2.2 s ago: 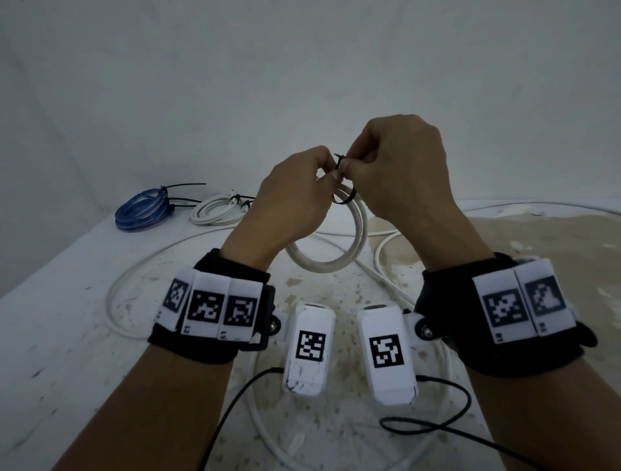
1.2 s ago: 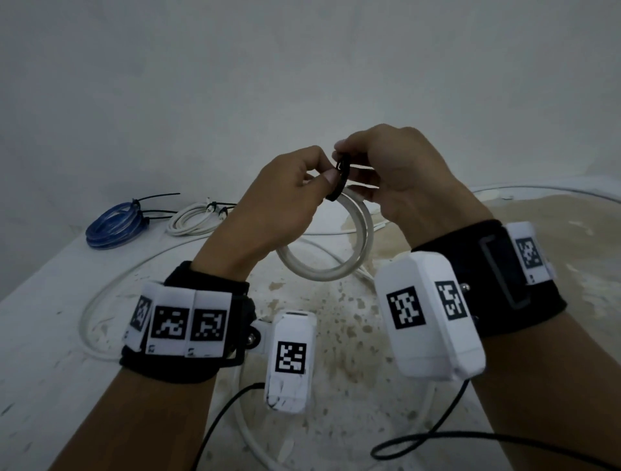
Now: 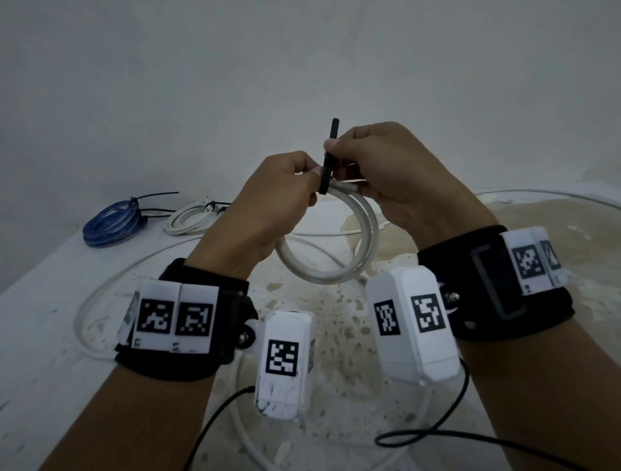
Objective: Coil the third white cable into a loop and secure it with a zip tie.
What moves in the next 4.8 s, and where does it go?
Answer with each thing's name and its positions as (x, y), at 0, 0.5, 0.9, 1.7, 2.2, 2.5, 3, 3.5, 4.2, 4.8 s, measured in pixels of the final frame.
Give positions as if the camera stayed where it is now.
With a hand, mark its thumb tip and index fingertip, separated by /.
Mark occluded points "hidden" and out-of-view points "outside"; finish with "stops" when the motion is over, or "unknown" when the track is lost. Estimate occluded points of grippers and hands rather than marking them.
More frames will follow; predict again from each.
small coiled white cable: (327, 233) (329, 236) (334, 235) (337, 234) (348, 235) (342, 240) (338, 252) (343, 253) (360, 265) (425, 382)
black zip tie: (330, 156) (343, 152) (338, 154) (346, 150) (347, 141) (345, 149) (347, 168) (350, 169) (362, 168) (387, 205)
left hand: (318, 171)/(328, 187) (321, 170)/(329, 186) (322, 168)/(337, 186) (330, 166)/(344, 183) (337, 168)/(349, 187) (334, 173)/(341, 193) (343, 178)/(352, 202) (355, 183)/(358, 203) (368, 186)/(373, 210) (409, 251)/(416, 285)
right hand: (322, 147)/(326, 161) (342, 135)/(340, 155) (329, 139)/(339, 159) (338, 136)/(341, 153) (335, 136)/(338, 160) (333, 143)/(335, 165) (336, 165)/(342, 185) (338, 168)/(343, 184) (351, 165)/(358, 185) (386, 216)/(389, 246)

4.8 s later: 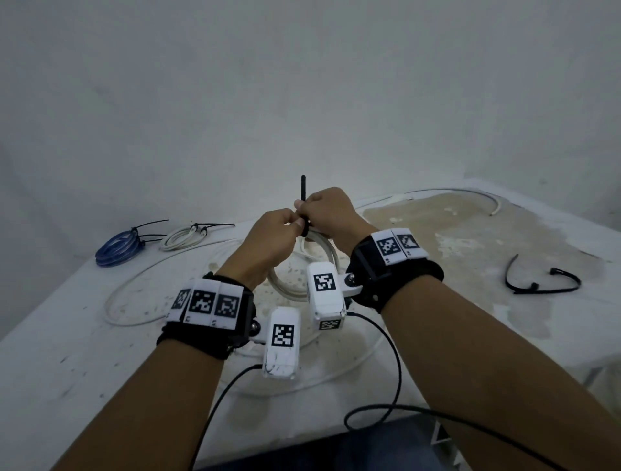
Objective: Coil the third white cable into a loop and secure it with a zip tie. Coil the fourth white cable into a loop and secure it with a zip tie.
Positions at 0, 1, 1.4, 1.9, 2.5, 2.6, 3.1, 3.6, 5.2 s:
small coiled white cable: (303, 265) (265, 226) (236, 232) (187, 229) (177, 232) stops
black zip tie: (304, 202) (303, 183) (277, 194) (234, 202) (202, 228) (198, 226) (212, 224) stops
long white cable: (155, 265) (155, 265) (155, 265) (155, 265) (155, 265) (155, 265) (155, 265) (155, 265) (254, 299)
left hand: (301, 216)/(305, 231) (231, 206)/(253, 213) (197, 209)/(221, 215) (149, 218)/(169, 229) (147, 252)/(152, 258) (149, 256)/(154, 263) (156, 257)/(162, 264) (193, 286)/(189, 300) (144, 208)/(162, 211)
right hand: (295, 204)/(301, 221) (292, 177)/(291, 190) (251, 199)/(247, 212) (205, 210)/(203, 215) (195, 224)/(203, 219) (188, 223)/(193, 224) (203, 212)/(207, 219) (237, 284)/(257, 285) (356, 228)/(376, 236)

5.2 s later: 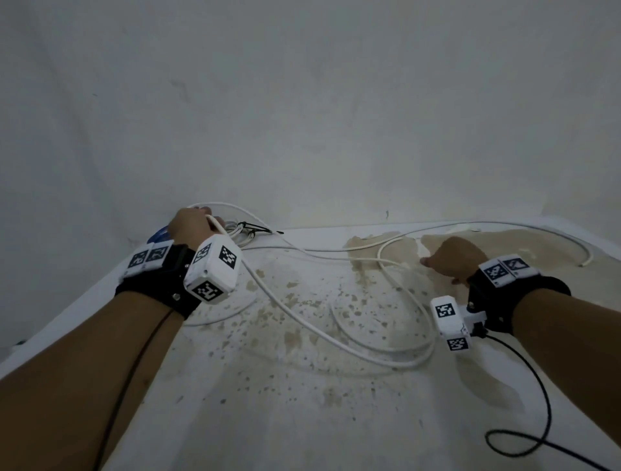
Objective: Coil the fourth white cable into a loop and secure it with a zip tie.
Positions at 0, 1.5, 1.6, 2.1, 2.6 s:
long white cable: (296, 316) (311, 314) (310, 313) (300, 322) (300, 320)
left hand: (206, 209)/(222, 213) (223, 234)/(218, 227) (218, 237)/(219, 226) (219, 248)/(221, 239) (239, 256)/(247, 247)
right hand: (420, 259)/(444, 272) (388, 257)/(376, 263) (382, 281)/(384, 286) (400, 279)/(411, 283) (379, 245)/(379, 270)

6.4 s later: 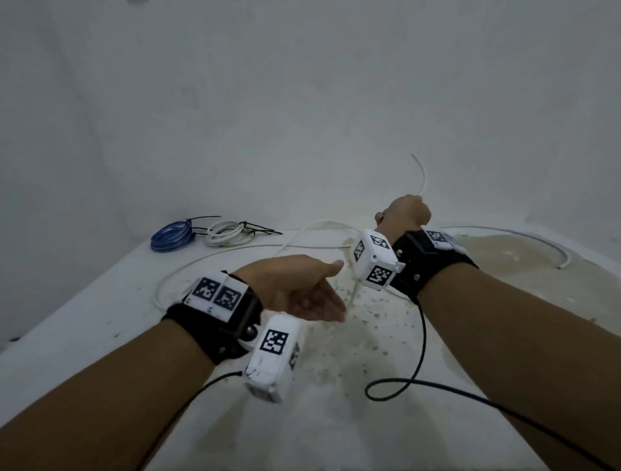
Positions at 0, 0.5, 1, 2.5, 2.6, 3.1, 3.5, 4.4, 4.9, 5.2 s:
long white cable: hidden hidden (325, 294) (320, 253) (315, 249) (297, 259) (289, 252) (287, 254) (292, 251) (296, 250)

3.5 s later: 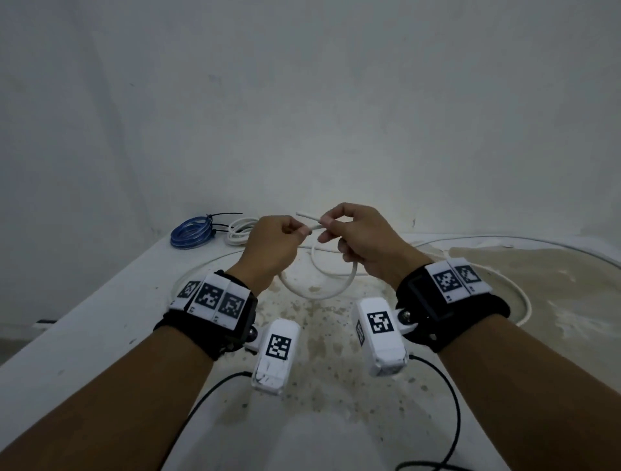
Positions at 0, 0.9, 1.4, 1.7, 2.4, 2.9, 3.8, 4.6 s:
long white cable: (318, 264) (317, 266) (323, 264) (327, 264) (327, 267) (326, 262) (392, 183) (397, 208)
left hand: (306, 223)/(310, 229) (310, 213)/(316, 228) (314, 210)/(320, 225) (318, 214)/(322, 231) (327, 216)/(329, 236) (329, 207)/(328, 223) (375, 234)/(387, 238) (373, 158)/(388, 159)
right hand: (326, 218)/(325, 225) (337, 225)/(324, 238) (331, 220)/(331, 241) (331, 222)/(329, 238) (335, 227)/(332, 237) (331, 219)/(322, 234) (425, 163)/(411, 171) (427, 179)/(432, 193)

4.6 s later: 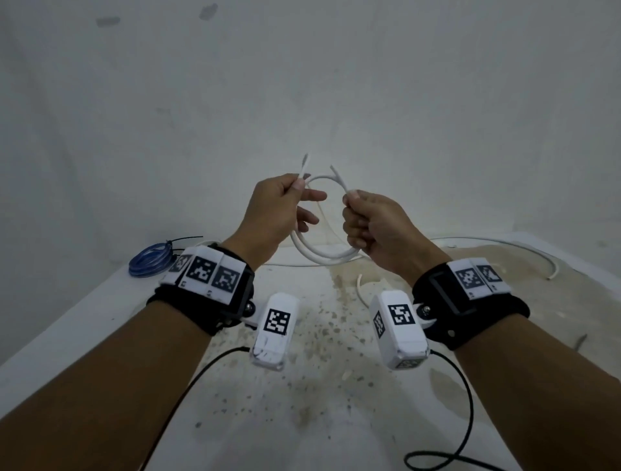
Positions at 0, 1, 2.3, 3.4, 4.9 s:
long white cable: (326, 221) (302, 239) (296, 222) (364, 196) (310, 226)
left hand: (300, 179)/(314, 179) (293, 200)/(309, 207) (278, 163)/(283, 187) (288, 190)/(304, 198) (310, 165)/(317, 187)
right hand: (350, 194)/(353, 206) (323, 209)/(324, 222) (310, 189)/(291, 205) (404, 161)/(395, 183) (333, 181)/(326, 209)

